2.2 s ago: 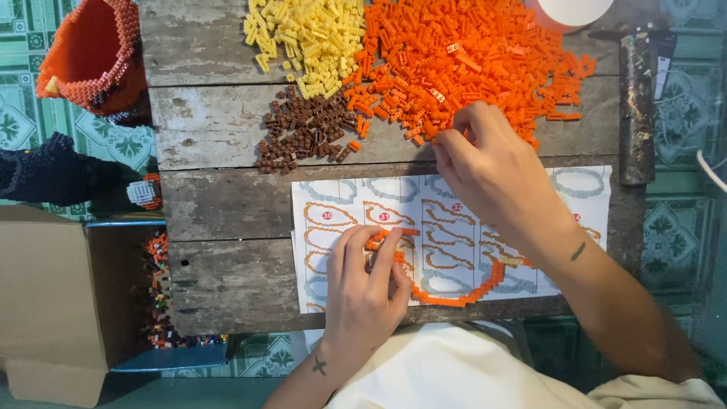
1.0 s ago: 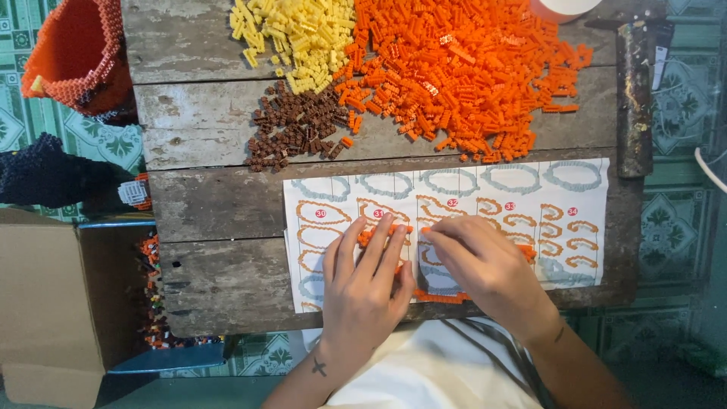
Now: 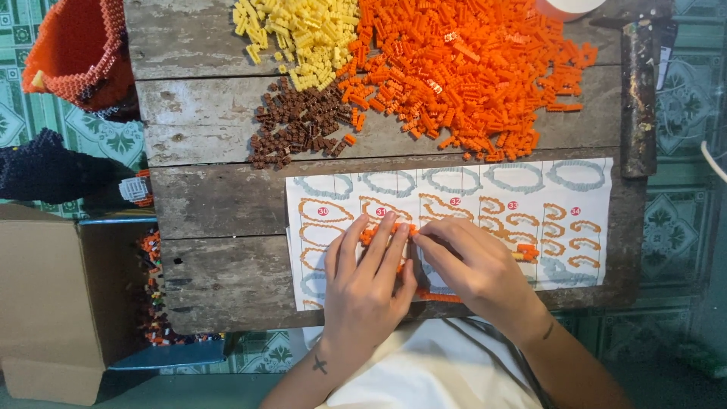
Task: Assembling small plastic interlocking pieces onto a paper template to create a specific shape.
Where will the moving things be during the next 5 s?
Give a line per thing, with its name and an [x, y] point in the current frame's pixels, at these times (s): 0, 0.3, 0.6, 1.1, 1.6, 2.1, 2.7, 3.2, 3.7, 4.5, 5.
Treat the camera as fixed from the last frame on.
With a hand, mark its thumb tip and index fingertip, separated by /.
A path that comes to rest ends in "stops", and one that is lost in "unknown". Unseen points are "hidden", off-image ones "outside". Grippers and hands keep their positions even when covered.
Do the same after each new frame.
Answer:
small orange brick: hidden hidden hidden hidden hidden hidden [362, 137] [395, 187] [428, 236] stops
right hand: [425, 246]/[420, 238] [422, 243]/[419, 239] [424, 242]/[421, 242] [427, 241]/[420, 239] [421, 241]/[419, 235] [394, 145]/[377, 138] [380, 142]/[376, 143] [447, 236]/[445, 224] [442, 250]/[440, 242] [435, 247]/[434, 240] [438, 249]/[432, 241]

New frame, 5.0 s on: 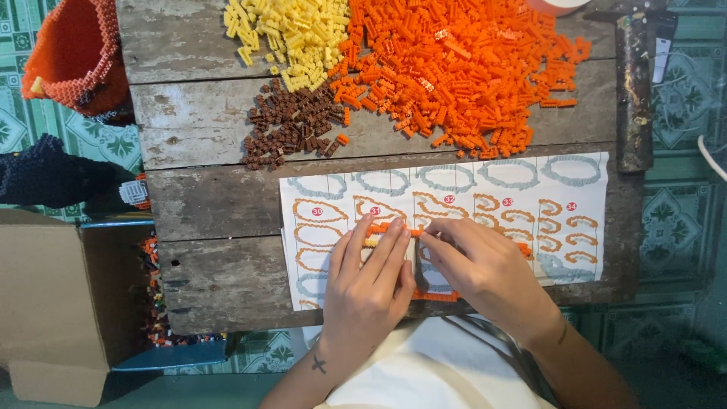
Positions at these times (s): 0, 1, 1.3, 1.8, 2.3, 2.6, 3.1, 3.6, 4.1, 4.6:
small orange brick: hidden hidden [448, 223] [428, 233] [423, 233] [422, 233] [429, 233] [427, 233] hidden hidden
small orange brick: hidden hidden hidden hidden hidden hidden hidden [466, 142] [437, 232] [436, 232]
right hand: [433, 247]/[428, 239] [448, 212]/[447, 197] [458, 230]/[455, 225] [439, 245]/[436, 235] [436, 242]/[430, 231] [438, 243]/[428, 232] [465, 203]/[455, 190] [478, 143]/[476, 144] [449, 246]/[445, 237] [445, 242]/[444, 239]

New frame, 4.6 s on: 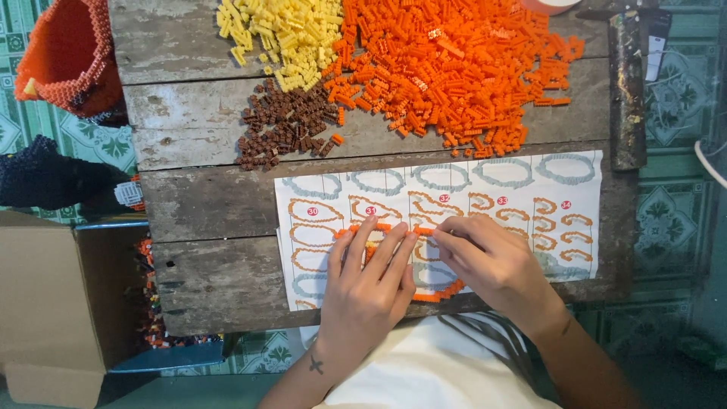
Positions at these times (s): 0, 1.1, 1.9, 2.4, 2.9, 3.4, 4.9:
small orange brick: hidden [444, 157] [454, 223] [435, 237] [432, 235] [429, 235] hidden
left hand: [406, 263]/[413, 237] [404, 262]/[410, 240] [401, 266]/[410, 241] [420, 263]/[423, 233] [419, 262]/[422, 234] [415, 262]/[422, 234] [418, 238]/[427, 218]
right hand: [440, 242]/[439, 238] [447, 159]/[458, 164] [461, 231]/[458, 226] [436, 248]/[442, 246] [438, 241]/[443, 242] [441, 239]/[448, 249] [473, 145]/[481, 137]

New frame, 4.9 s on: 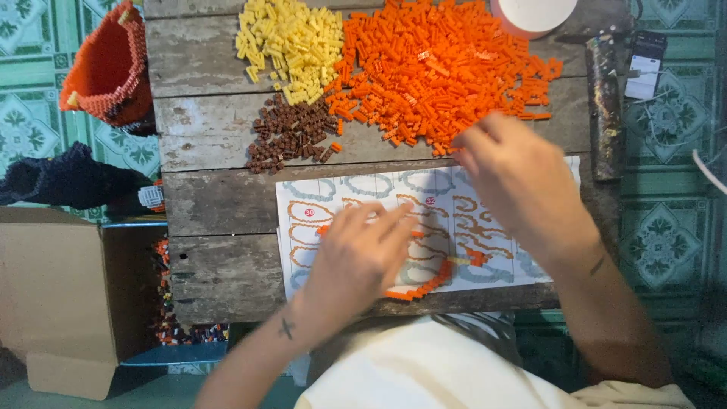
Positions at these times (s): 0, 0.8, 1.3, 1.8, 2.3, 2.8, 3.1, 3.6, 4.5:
small orange brick: hidden [443, 157] [421, 166] [419, 166] [418, 169] [429, 183] [438, 233] [443, 229] [423, 238]
left hand: [407, 239]/[415, 220] [417, 156]/[422, 149] [416, 177]/[421, 164] [413, 179]/[418, 166] [411, 181]/[416, 163] [422, 191]/[428, 178] [425, 248]/[432, 199] [411, 260]/[409, 232] [412, 259]/[412, 231]
right hand: [458, 155]/[465, 147] [449, 160]/[446, 152] [432, 165]/[431, 170] [428, 166]/[426, 171] [429, 164]/[422, 171] [438, 189]/[429, 193] [443, 253]/[446, 242] [447, 244]/[449, 231] [432, 249]/[431, 244]

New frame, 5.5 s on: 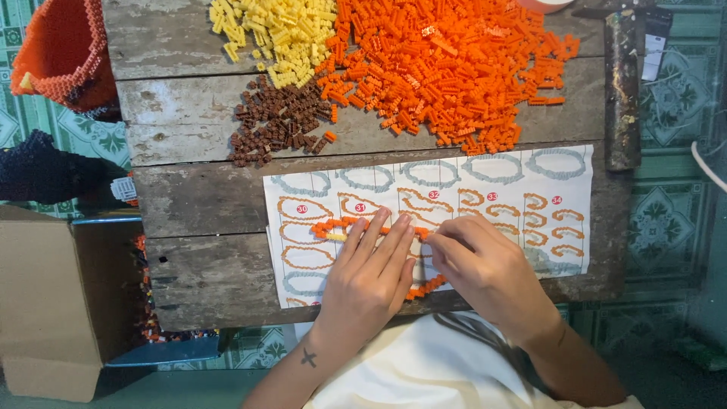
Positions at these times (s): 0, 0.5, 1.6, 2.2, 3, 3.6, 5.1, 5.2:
small orange brick: hidden hidden hidden hidden [374, 135] [417, 193] [424, 289] [422, 291]
left hand: [413, 257]/[413, 228] [404, 262]/[408, 247] [398, 266]/[404, 255] [371, 142]/[369, 131] [375, 140]/[379, 131] [417, 202]/[429, 188] [415, 294]/[423, 287] [415, 300]/[422, 293]
right hand: [439, 241]/[435, 244] [434, 248]/[424, 242] [459, 201]/[457, 188] [396, 128]/[415, 139] [398, 145]/[404, 150] [435, 189]/[430, 194] [441, 308]/[435, 292] [439, 315]/[430, 295]

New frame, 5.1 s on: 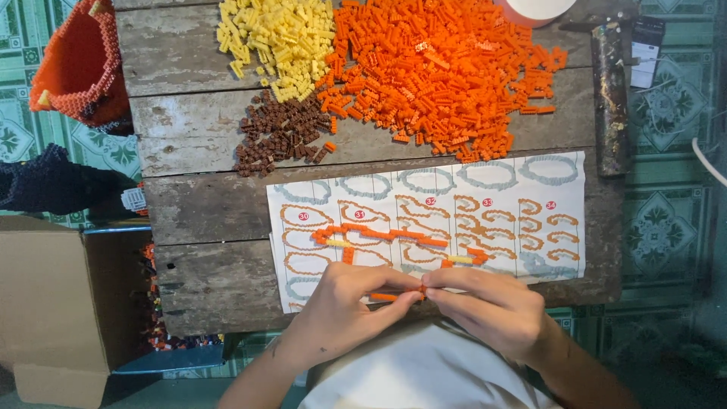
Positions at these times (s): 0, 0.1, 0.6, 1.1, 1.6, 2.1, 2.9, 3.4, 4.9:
small orange brick: [423, 291] [421, 293] [456, 260] [482, 228] [479, 226] [466, 229] [446, 239] [443, 240] hidden
left hand: [414, 296]/[421, 289] [414, 301]/[421, 295] [422, 301]/[424, 285] [439, 283]/[437, 267] [434, 283]/[431, 270] [446, 285]/[440, 257] [444, 281]/[437, 248] [444, 281]/[437, 249] unknown
right hand: [439, 309]/[433, 294] [438, 316]/[428, 297] [473, 282]/[465, 267] [491, 235]/[491, 229] [489, 235]/[490, 228] [474, 243]/[473, 228] [456, 249]/[451, 239] [469, 249]/[452, 236] [472, 264]/[470, 236]

